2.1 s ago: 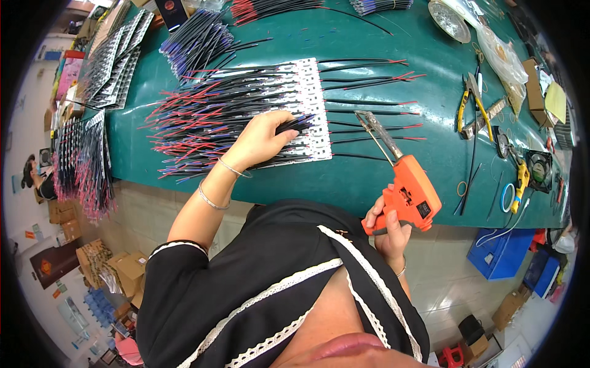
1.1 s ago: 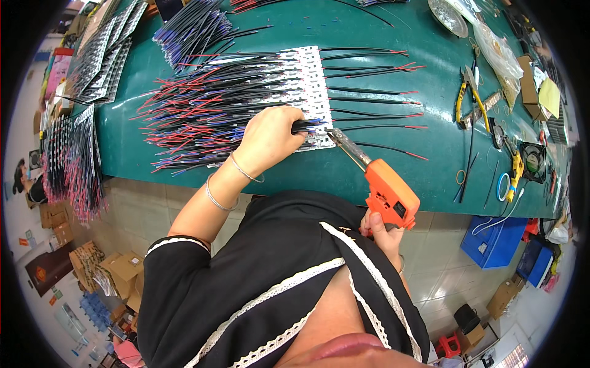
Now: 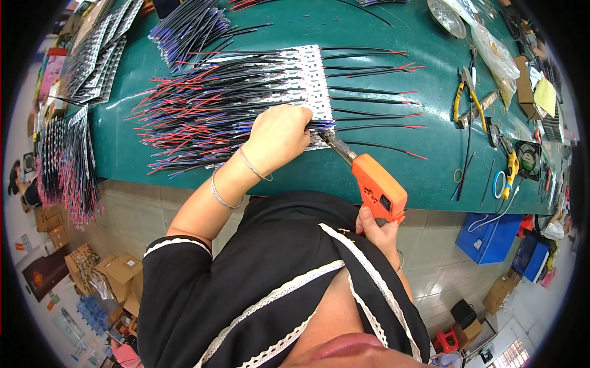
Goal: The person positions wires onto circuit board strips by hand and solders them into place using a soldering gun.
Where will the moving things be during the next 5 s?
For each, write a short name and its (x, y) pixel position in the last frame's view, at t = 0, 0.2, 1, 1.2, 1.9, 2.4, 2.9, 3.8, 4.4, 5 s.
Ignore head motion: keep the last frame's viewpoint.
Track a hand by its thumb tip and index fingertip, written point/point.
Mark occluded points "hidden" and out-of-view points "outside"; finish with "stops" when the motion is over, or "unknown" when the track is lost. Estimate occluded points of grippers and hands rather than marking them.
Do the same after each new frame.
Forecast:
orange soldering gun: (376, 184) (373, 184) (385, 187) (382, 188) (374, 189) (402, 185) (384, 178) (366, 177) (387, 178) (377, 177)
handful of black wires with blue tips: (315, 125) (317, 123) (317, 125) (316, 126) (319, 130) (309, 119) (297, 115) (310, 116) stops
left hand: (304, 131)/(300, 126) (304, 130)/(300, 126) (305, 130)/(301, 126) (305, 132)/(302, 127) (305, 135)/(301, 130) (308, 127)/(305, 117) (300, 121)/(292, 113) (304, 123)/(301, 116) stops
right hand: (362, 208)/(362, 195) (358, 209)/(362, 195) (367, 212)/(371, 196) (367, 212)/(369, 198) (360, 213)/(363, 200) (384, 207)/(383, 187) (368, 202)/(369, 186) (351, 200)/(357, 188) (368, 203)/(370, 186) (361, 197)/(362, 190)

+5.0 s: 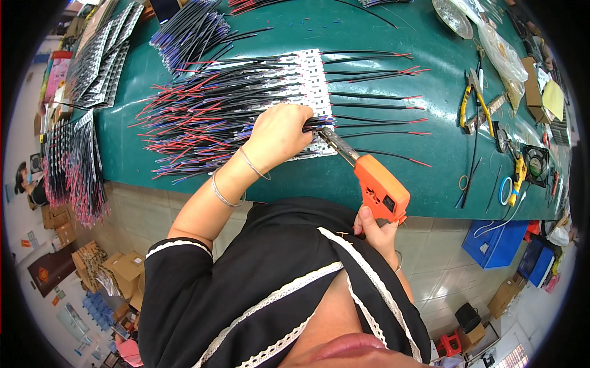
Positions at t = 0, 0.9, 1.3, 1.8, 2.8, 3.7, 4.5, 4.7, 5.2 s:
orange soldering gun: (379, 185) (404, 185) (391, 177) (384, 177) (370, 175) (382, 178) (377, 180) (396, 178) (401, 164)
handful of black wires with blue tips: (314, 121) (306, 105) (297, 108) (299, 109) (308, 111) (307, 113) (311, 117) (309, 117) (293, 94)
left hand: (308, 131)/(302, 124) (308, 118)/(303, 110) (300, 114)/(298, 101) (300, 117)/(293, 106) (303, 118)/(294, 115) (304, 120)/(296, 116) (306, 123)/(298, 116) (305, 124)/(298, 115) (296, 102)/(294, 90)
right hand: (362, 206)/(364, 198) (385, 206)/(383, 190) (371, 202)/(373, 187) (365, 202)/(368, 185) (352, 200)/(364, 179) (363, 200)/(365, 185) (360, 202)/(364, 188) (375, 198)/(376, 185) (381, 186)/(381, 171)

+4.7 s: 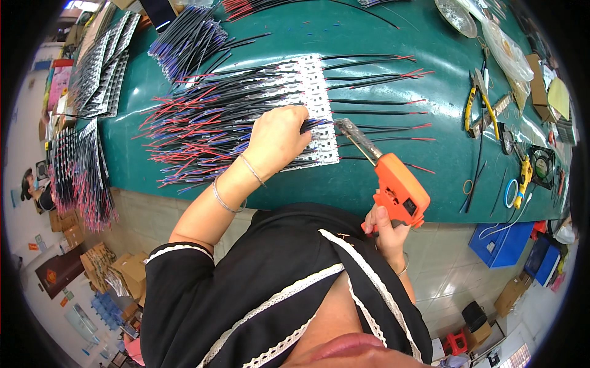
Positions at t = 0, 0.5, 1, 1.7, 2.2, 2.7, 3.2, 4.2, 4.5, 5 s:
orange soldering gun: (398, 185) (404, 172) (382, 169) (371, 168) (364, 170) (389, 168) (379, 168) (405, 160) (398, 153) (390, 153)
handful of black wires with blue tips: (311, 124) (293, 102) (299, 111) (307, 108) (311, 107) (311, 106) (309, 109) (293, 104) (287, 88) (292, 95)
left hand: (307, 132)/(300, 122) (296, 110)/(295, 98) (298, 116)/(293, 108) (299, 115)/(295, 109) (300, 115)/(296, 109) (302, 114)/(299, 106) (303, 116)/(300, 108) (296, 113)/(292, 104) (292, 96)/(289, 85) (297, 103)/(291, 95)
right hand: (377, 206)/(379, 192) (383, 194)/(383, 178) (363, 193)/(365, 182) (355, 193)/(362, 174) (348, 195)/(359, 184) (371, 192)/(369, 181) (361, 192)/(362, 183) (385, 183)/(383, 166) (378, 178)/(376, 160) (372, 176)/(371, 168)

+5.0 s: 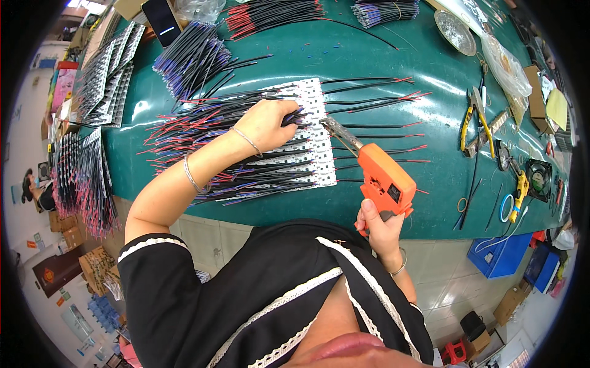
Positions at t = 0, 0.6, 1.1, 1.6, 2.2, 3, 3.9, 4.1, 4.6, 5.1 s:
orange soldering gun: (384, 176) (372, 175) (368, 176) (359, 180) (380, 180) (377, 185) (393, 188) (406, 182) (437, 186) (453, 202)
handful of black wires with blue tips: (291, 118) (297, 119) (298, 119) (301, 118) (299, 119) (292, 118) (305, 123) (303, 123) (195, 159) (358, 177)
white circuit board panel with wires: (283, 134) (283, 134) (283, 134) (283, 134) (283, 134) (282, 140) (287, 147) stops
left hand: (297, 126)/(291, 117) (297, 125)/(293, 117) (296, 125)/(294, 119) (299, 125)/(293, 120) (299, 126)/(292, 121) (296, 129)/(293, 124) (301, 131)/(297, 125) (303, 131)/(297, 124) (251, 136)/(284, 133) (348, 175)/(359, 169)
right hand: (367, 198)/(366, 190) (355, 198)/(357, 199) (352, 200)/(354, 193) (343, 204)/(353, 192) (363, 201)/(362, 194) (360, 207)/(360, 203) (369, 209)/(372, 202) (385, 203)/(384, 192) (415, 201)/(413, 186) (430, 213)/(431, 195)

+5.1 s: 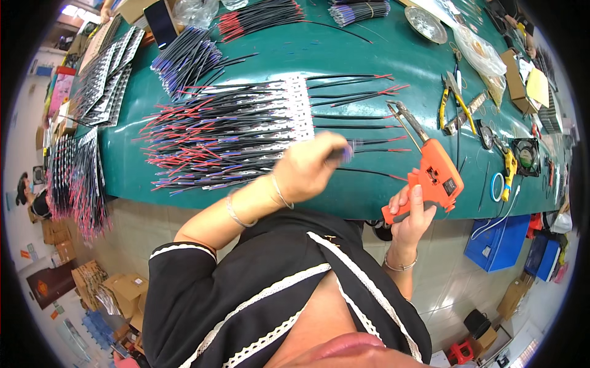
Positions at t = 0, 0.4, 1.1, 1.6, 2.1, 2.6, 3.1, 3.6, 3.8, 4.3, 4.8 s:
orange soldering gun: (438, 172) (433, 159) (435, 140) (398, 154) (386, 159) (372, 157) (361, 159) (370, 160) (373, 160) (368, 161) (363, 167)
handful of black wires with blue tips: (339, 153) (267, 114) (264, 88) (288, 97) (292, 97) (296, 104) (300, 105) (301, 104) (300, 103) (303, 107) (308, 108)
left hand: (329, 152)/(339, 144) (261, 126)/(257, 118) (260, 97)/(264, 86) (291, 105)/(285, 100) (297, 105)/(290, 101) (296, 113)/(289, 105) (297, 113)/(289, 108) (297, 113)/(289, 106) (297, 112)/(290, 106) (298, 115)/(294, 109) (298, 116)/(294, 110)
right hand: (416, 185)/(415, 170) (414, 173)/(412, 157) (416, 159)/(412, 142) (380, 173)/(377, 159) (366, 181)/(365, 167) (354, 180)/(355, 177) (344, 182)/(350, 170) (348, 184)/(355, 172) (354, 182)/(356, 171) (349, 182)/(352, 174) (346, 187)/(352, 177)

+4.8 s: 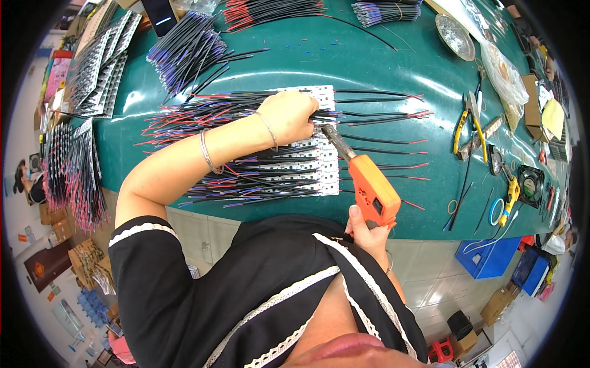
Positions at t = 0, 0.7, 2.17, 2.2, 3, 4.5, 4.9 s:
orange soldering gun: (372, 187) (397, 173) (369, 169) (368, 169) (420, 187) (371, 169) (381, 172)
handful of black wires with blue tips: (320, 115) (306, 93) (310, 102) (310, 102) (312, 101) stops
left hand: (308, 123)/(304, 115) (305, 99)/(302, 90) (306, 109)/(300, 104) stops
right hand: (352, 206)/(358, 195) (375, 192)/(376, 177) (348, 191)/(350, 186) (348, 191)/(349, 185) (394, 203)/(398, 190) (351, 187)/(358, 181) (359, 192)/(360, 185)

